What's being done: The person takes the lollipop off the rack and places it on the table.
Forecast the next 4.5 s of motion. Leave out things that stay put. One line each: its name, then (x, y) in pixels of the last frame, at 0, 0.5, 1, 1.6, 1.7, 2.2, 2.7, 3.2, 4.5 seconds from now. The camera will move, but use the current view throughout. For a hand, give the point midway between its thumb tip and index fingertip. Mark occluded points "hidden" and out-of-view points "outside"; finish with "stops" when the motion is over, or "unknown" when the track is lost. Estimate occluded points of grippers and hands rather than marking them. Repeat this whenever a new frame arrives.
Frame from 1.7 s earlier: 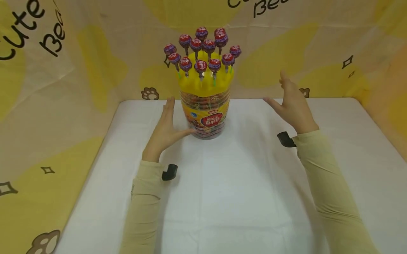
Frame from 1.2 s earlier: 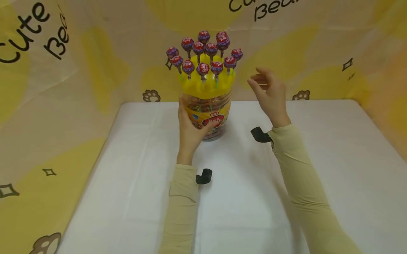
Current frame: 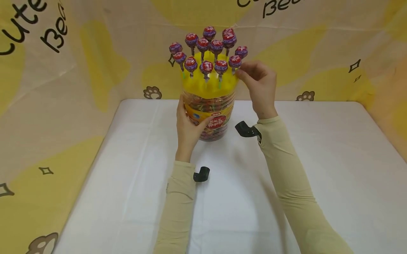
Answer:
purple lollipop with green stick: (241, 53) (240, 55) (244, 53) (267, 67) (265, 75) (251, 106) (243, 117) (239, 120) (239, 120)
right hand: (235, 68) (234, 69) (236, 68) (253, 79) (254, 88) (247, 116) (242, 127) (242, 128) (244, 104)

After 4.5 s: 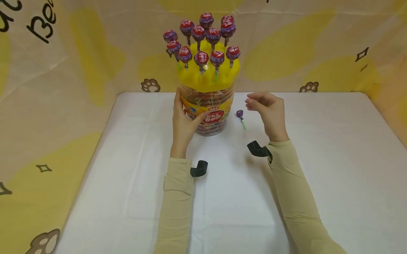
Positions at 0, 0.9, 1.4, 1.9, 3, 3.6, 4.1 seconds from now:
purple lollipop with yellow stick: (233, 54) (233, 54) (232, 54) (238, 47) (265, 76) (253, 95) (250, 109)
right hand: (245, 97) (230, 70) (228, 66) (232, 60) (255, 88) (249, 105) (248, 117)

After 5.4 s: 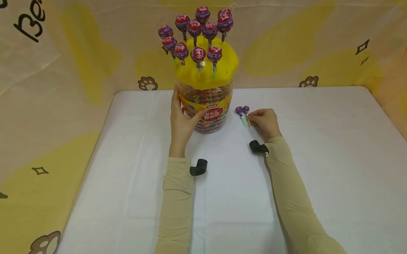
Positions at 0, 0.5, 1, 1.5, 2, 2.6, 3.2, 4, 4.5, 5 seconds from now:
purple lollipop with yellow stick: (225, 12) (225, 12) (225, 12) (225, 12) (225, 12) (225, 15) (232, 9) (258, 28) (263, 57) (265, 79)
right hand: (247, 116) (248, 113) (249, 94) (244, 65) (233, 42) (222, 35) (225, 27) (246, 46) (253, 71) (256, 90)

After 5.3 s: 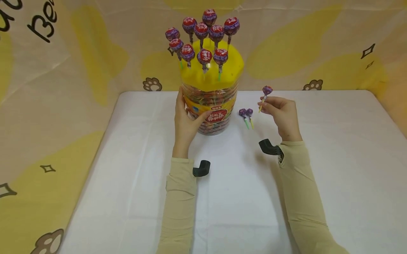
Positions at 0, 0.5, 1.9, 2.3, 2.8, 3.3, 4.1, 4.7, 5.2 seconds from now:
purple lollipop with yellow stick: (267, 91) (263, 101) (256, 112) stops
right hand: (259, 101) (260, 111) (256, 119) (256, 118) (255, 106) (250, 84) (240, 57) (228, 46) (226, 45)

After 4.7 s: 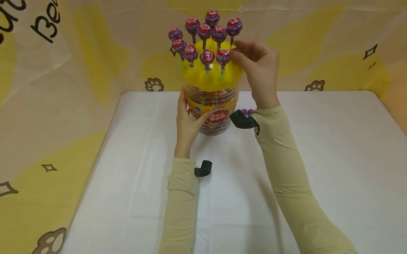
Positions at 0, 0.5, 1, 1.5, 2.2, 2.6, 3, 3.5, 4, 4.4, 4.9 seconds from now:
purple lollipop with yellow stick: (234, 27) (232, 27) (238, 22) (258, 24) (274, 67) (276, 87) (271, 99) (267, 111) stops
right hand: (231, 47) (228, 45) (230, 42) (244, 44) (262, 82) (266, 99) (265, 110) (264, 120) stops

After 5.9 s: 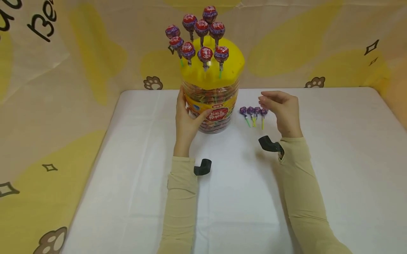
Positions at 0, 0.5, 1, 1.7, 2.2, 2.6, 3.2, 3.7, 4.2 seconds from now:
purple lollipop with green stick: (221, 54) (221, 54) (221, 54) (222, 53) (226, 47) (237, 45) (259, 59) (273, 81) (273, 93)
right hand: (259, 95) (239, 76) (222, 67) (219, 66) (222, 60) (228, 60) (249, 71) (264, 91) (266, 102)

